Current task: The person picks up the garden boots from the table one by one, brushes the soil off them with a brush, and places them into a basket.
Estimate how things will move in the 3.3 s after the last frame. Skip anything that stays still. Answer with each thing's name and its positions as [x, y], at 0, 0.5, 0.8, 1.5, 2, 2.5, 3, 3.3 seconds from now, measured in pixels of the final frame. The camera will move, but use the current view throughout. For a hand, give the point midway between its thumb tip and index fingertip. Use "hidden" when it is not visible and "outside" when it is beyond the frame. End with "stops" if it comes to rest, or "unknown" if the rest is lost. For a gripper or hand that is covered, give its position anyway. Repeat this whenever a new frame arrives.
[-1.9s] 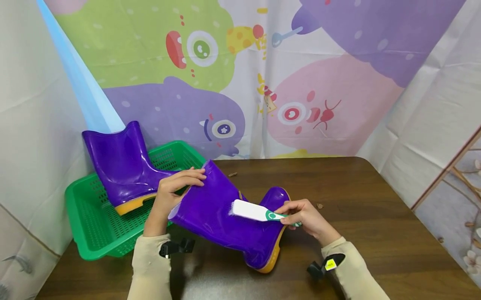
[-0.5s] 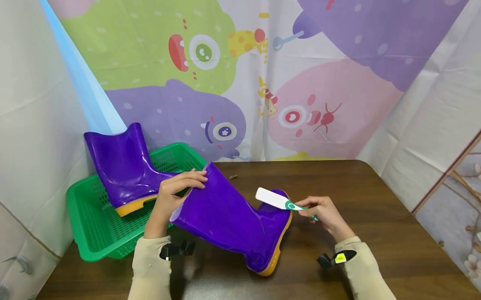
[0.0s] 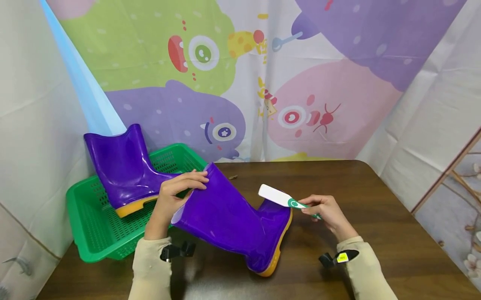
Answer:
purple rubber boot with yellow sole: [232, 223] [241, 222] [251, 223] [267, 228] [281, 231] [281, 233] [270, 211] hidden
white and green brush: [288, 201] [293, 198] [299, 196] [307, 191] [306, 191] [333, 209] [312, 196] hidden
left hand: [203, 188] [213, 188] [226, 190] [253, 188] [277, 181] [276, 167] [256, 148] unknown
right hand: [294, 204] [299, 202] [304, 199] [311, 195] [311, 195] [317, 198] [311, 196] unknown

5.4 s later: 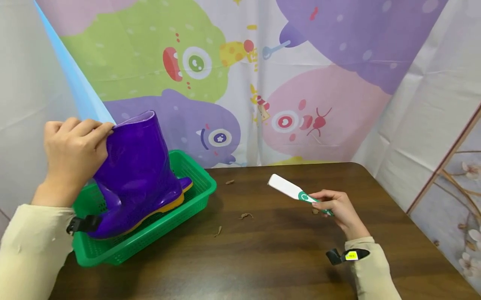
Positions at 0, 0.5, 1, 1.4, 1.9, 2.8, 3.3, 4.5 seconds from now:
purple rubber boot with yellow sole: [135, 178] [147, 182] [149, 185] [148, 184] [147, 183] [149, 183] [148, 184] [142, 185]
white and green brush: [299, 195] [300, 195] [300, 195] [299, 196] [299, 195] [300, 195] [300, 194] [305, 185]
left hand: [113, 126] [135, 128] [134, 136] [134, 136] [131, 140] [128, 139] [127, 138] [176, 143]

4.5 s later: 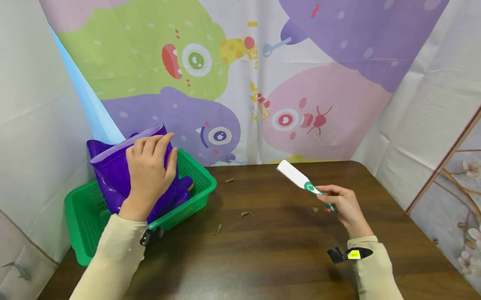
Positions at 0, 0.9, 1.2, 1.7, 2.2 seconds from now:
white and green brush: [306, 184] [315, 182] [317, 186] [321, 194] hidden
left hand: [176, 141] [217, 168] [225, 176] [233, 186] unknown
right hand: [310, 191] [317, 187] [319, 190] [320, 196] unknown

